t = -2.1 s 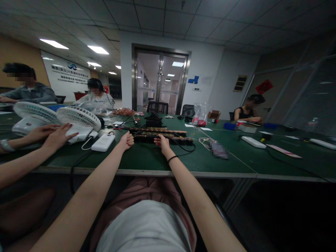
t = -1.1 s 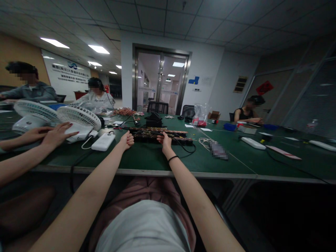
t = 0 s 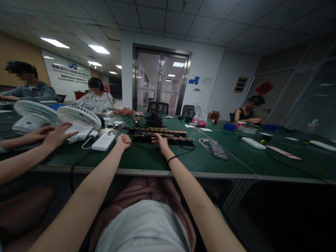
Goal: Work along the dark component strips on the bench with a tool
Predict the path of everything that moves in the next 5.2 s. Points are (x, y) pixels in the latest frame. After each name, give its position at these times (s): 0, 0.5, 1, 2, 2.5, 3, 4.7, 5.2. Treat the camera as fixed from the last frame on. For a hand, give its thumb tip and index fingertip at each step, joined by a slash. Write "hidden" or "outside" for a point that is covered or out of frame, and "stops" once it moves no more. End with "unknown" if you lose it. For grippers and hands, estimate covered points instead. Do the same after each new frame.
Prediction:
left hand: (126, 134)/(121, 138) (126, 134)/(121, 138) (126, 133)/(121, 138) (131, 131)/(124, 137) (135, 132)/(127, 138) (136, 134)/(128, 138) (127, 133)/(122, 137) (127, 133)/(123, 137)

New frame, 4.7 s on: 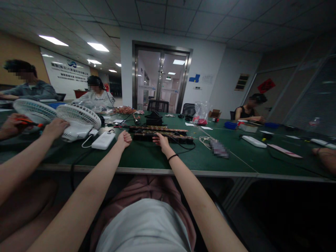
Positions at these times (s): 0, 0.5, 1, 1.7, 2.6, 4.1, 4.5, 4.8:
left hand: (127, 131)/(123, 136) (127, 131)/(123, 136) (128, 131)/(124, 136) (128, 131)/(125, 136) (129, 131)/(125, 136) (132, 128)/(125, 136) (131, 128)/(128, 132) (133, 132)/(128, 132)
right hand: (157, 134)/(155, 135) (157, 133)/(156, 134) (164, 132)/(162, 133) stops

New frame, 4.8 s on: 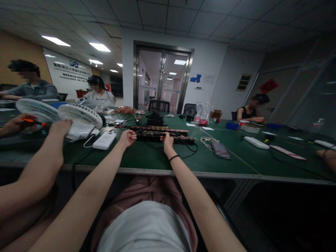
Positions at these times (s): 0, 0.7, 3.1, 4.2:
left hand: (134, 132)/(129, 132) (134, 132)/(129, 131) (141, 138)/(141, 142) (140, 137)/(140, 141)

